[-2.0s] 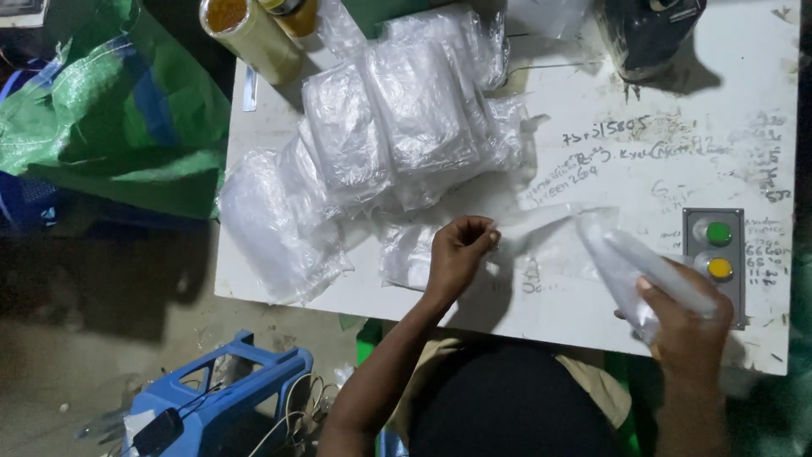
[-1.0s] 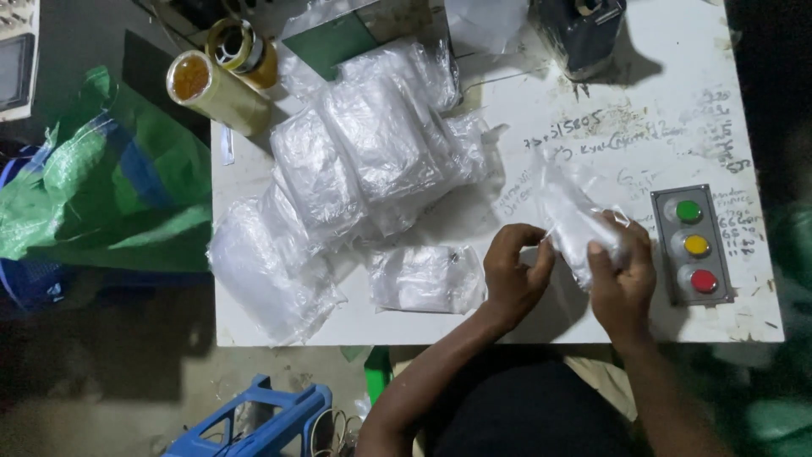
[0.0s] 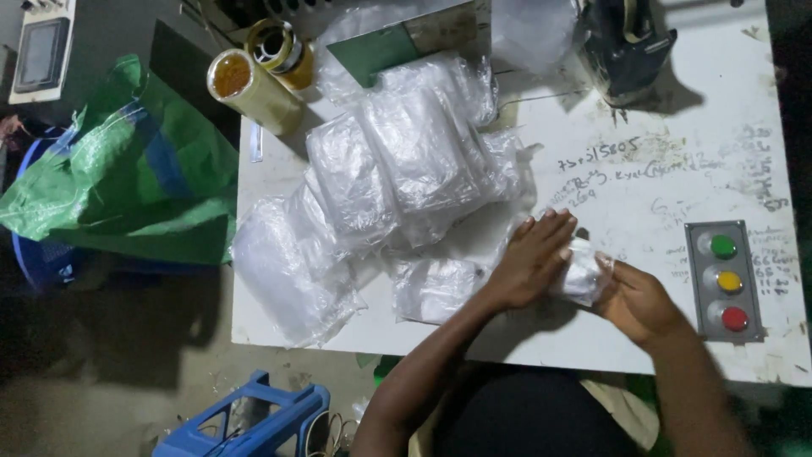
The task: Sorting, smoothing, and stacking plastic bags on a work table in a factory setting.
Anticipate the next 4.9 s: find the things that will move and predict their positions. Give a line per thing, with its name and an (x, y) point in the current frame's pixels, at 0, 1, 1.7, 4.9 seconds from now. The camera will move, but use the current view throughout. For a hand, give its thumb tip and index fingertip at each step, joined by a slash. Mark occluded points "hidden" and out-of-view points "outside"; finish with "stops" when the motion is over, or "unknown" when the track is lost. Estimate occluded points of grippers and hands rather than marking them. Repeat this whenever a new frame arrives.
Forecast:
folded bundle of clear plastic bags: (565, 264) (565, 271) (470, 315) hidden
small packet of clear plastic bags: (435, 289) (448, 288) (458, 293) hidden
left hand: (567, 251)/(574, 220) (471, 304)/(463, 281) (444, 316)/(423, 306) (486, 306)/(470, 326)
right hand: (602, 254)/(582, 250) (570, 263)/(596, 218) (466, 305)/(458, 276) unknown

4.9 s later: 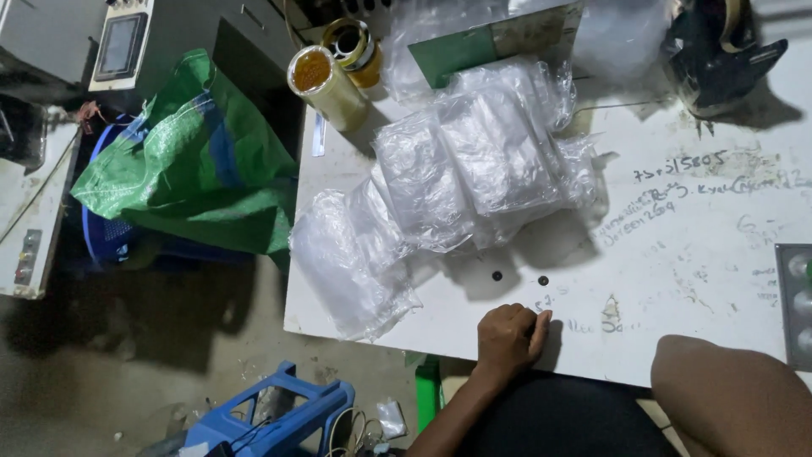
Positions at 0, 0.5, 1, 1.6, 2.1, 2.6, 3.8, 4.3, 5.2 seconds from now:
bundle of clear plastic bags: hidden hidden (428, 28) (428, 28) (445, 35) (308, 50) (619, 314) (571, 302) (573, 304)
stack of clear plastic bags: (618, 38) (618, 38) (618, 38) (618, 38) (602, 49) (632, 155) (672, 186) stops
left hand: (546, 313)/(527, 333) (544, 314)/(528, 331) (326, 205)/(327, 186) (345, 53)/(383, 95) (435, 41)/(422, 60) (341, 97)/(328, 111) (570, 315)/(573, 293) (537, 302)/(526, 272) (493, 304)/(483, 283)

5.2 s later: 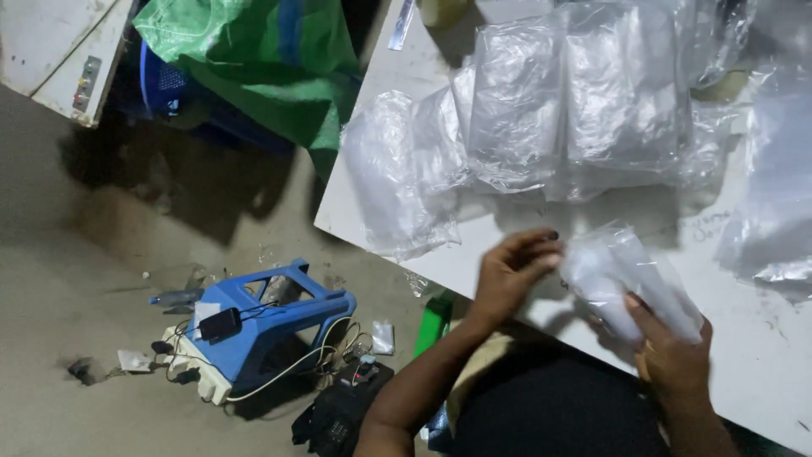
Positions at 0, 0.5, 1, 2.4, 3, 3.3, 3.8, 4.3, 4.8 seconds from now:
bundle of clear plastic bags: (628, 286) (657, 310) outside (617, 326) (677, 307) (644, 251) (611, 267) (555, 258) (560, 251)
stack of clear plastic bags: (780, 190) (780, 190) (780, 190) (780, 190) (780, 190) (780, 190) (780, 190) (780, 190) (805, 194)
left hand: (549, 257)/(544, 233) (385, 210)/(386, 212) (606, 265)/(631, 292) (586, 276)/(582, 278) (625, 288)/(655, 273) (685, 312)/(690, 304) (664, 351)/(659, 341) (580, 279)/(584, 234) (564, 260)/(554, 228)
right hand: (637, 331)/(638, 294) (644, 330)/(668, 295) outside (637, 348)/(628, 299) (670, 310)/(677, 288) (670, 310)/(679, 290) (647, 292)/(630, 302) (748, 250)/(736, 215) (793, 186)/outside

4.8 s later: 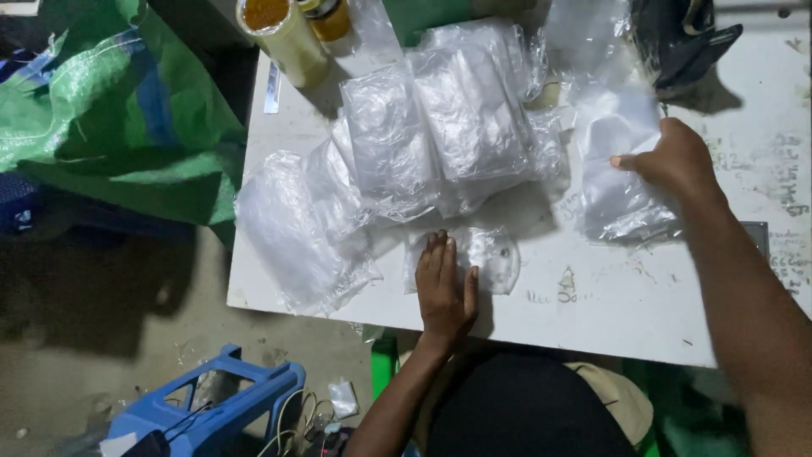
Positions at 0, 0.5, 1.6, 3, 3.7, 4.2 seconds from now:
stack of clear plastic bags: (624, 165) (613, 244) (591, 233) (684, 259) (650, 293) (703, 285)
left hand: (472, 269)/(454, 243) (605, 249)/(600, 239) (581, 252)/(540, 233) (510, 273)/(511, 286) (588, 244)/(585, 252) (579, 242)/(565, 248)
right hand: (611, 162)/(647, 137) (620, 242)/(607, 235) (585, 254)/(594, 232) (691, 266)/(702, 272) (666, 324)/(655, 283) (697, 294)/(715, 269)

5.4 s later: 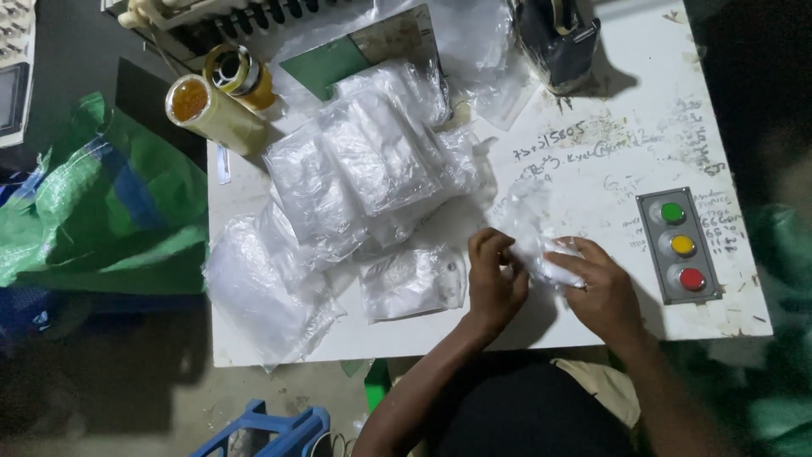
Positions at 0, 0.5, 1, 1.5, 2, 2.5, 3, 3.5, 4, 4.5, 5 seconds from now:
bundle of clear plastic bags: (412, 282) (412, 282) (412, 282) (412, 282) (412, 282) (410, 299) (452, 314) hidden hidden hidden hidden
stack of clear plastic bags: (539, 241) (554, 241) (538, 228) (438, 274) (408, 272) (411, 290) (444, 312) hidden hidden hidden hidden
left hand: (516, 255)/(513, 242) (549, 277)/(543, 281) (573, 284)/(572, 276) (479, 318)/(477, 294) (405, 276)/(392, 246) (382, 287)/(364, 261) (424, 317)/(424, 301) (311, 163)/(259, 127) (331, 161)/(321, 136) (332, 165)/(321, 138) (403, 315)/(397, 332)
right hand: (558, 274)/(548, 253) (572, 260)/(573, 253) (578, 273)/(566, 285) (496, 261)/(487, 268) (454, 251)/(458, 237) (403, 300)/(414, 281) (491, 328)/(481, 292) (339, 158)/(331, 121) (326, 158)/(333, 128) (336, 161)/(339, 131) (517, 266)/(514, 260)

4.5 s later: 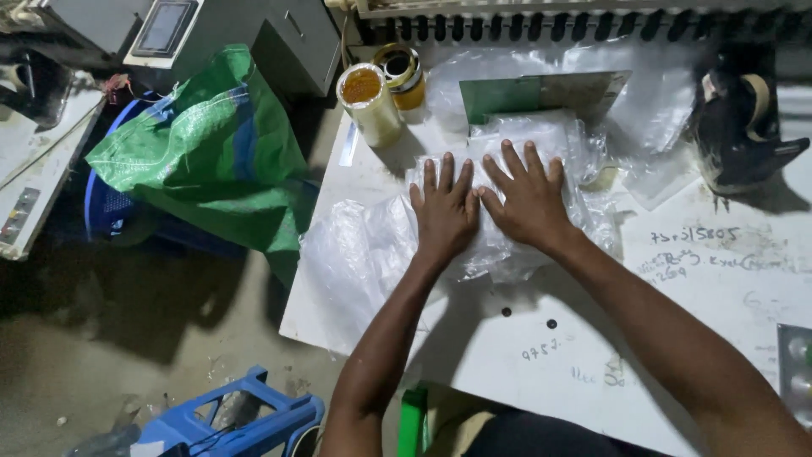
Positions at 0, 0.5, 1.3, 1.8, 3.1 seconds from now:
left hand: (474, 189)/(469, 160) (494, 356)/(481, 369) stops
right hand: (480, 187)/(488, 159) (626, 350)/(621, 342) (602, 295)/(602, 289) (602, 292)/(602, 286) (596, 294)/(595, 289)

